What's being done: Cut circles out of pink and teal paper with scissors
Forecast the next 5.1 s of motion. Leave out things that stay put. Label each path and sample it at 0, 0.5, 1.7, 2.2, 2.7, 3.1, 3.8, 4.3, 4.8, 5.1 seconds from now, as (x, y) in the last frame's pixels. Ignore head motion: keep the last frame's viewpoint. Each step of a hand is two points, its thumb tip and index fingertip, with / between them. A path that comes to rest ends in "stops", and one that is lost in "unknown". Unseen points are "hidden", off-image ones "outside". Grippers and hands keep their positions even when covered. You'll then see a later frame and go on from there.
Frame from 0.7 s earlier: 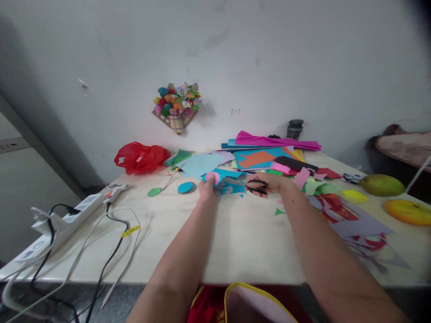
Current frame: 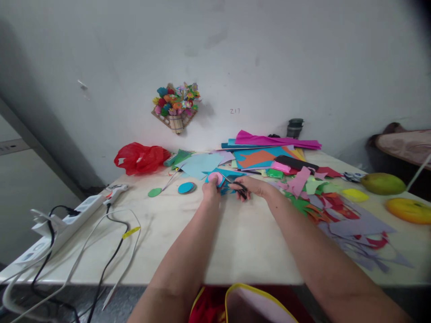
black-handled scissors: (236, 185) (234, 185) (234, 185) (233, 184) (238, 183) (250, 180) (248, 184) (238, 185) stops
right hand: (227, 187)/(236, 189) (225, 186)/(234, 189) (224, 185)/(232, 188) (224, 186)/(233, 187) (229, 188)/(235, 188) (244, 179)/(245, 186) (241, 184)/(243, 190) (233, 185)/(235, 189) stops

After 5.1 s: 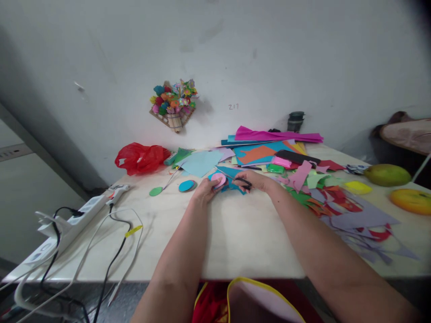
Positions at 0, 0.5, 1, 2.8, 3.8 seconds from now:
black-handled scissors: (239, 181) (240, 176) (241, 167) (233, 166) (227, 178)
pink paper circle: (218, 179) (220, 181) (218, 177) (224, 177) (212, 173)
teal paper sheet: (231, 174) (232, 177) (237, 181) stops
left hand: (222, 179)/(220, 176) (224, 179)/(224, 178) (223, 175)/(222, 177) (229, 174)/(226, 174) (215, 171)/(214, 172)
right hand: (234, 183)/(237, 185) (233, 175)/(235, 178) (234, 174)/(237, 170) (230, 174)/(229, 165) (219, 180)/(226, 183)

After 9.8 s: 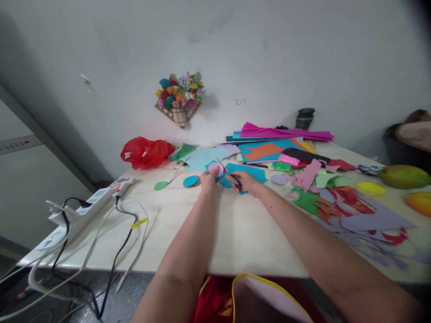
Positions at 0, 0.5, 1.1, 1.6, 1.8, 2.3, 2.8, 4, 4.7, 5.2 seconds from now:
black-handled scissors: (231, 176) (231, 176) (231, 176) (231, 175) (232, 174) (237, 169) (237, 166) (234, 176) stops
pink paper circle: (216, 170) (217, 169) (216, 170) (215, 170) (216, 171) (226, 175) (226, 173) (219, 171) stops
left hand: (219, 166)/(218, 167) (221, 167)/(219, 168) (221, 166)/(219, 167) (220, 167)/(219, 167) (221, 168)/(220, 168) (232, 174)/(229, 174) (231, 171)/(229, 173) (223, 167)/(220, 168) stops
right hand: (225, 178)/(232, 181) (225, 177)/(231, 180) (224, 178)/(233, 181) (224, 179)/(232, 181) (225, 179)/(231, 178) (231, 175)/(234, 168) (232, 172)/(234, 166) (227, 175)/(232, 180) stops

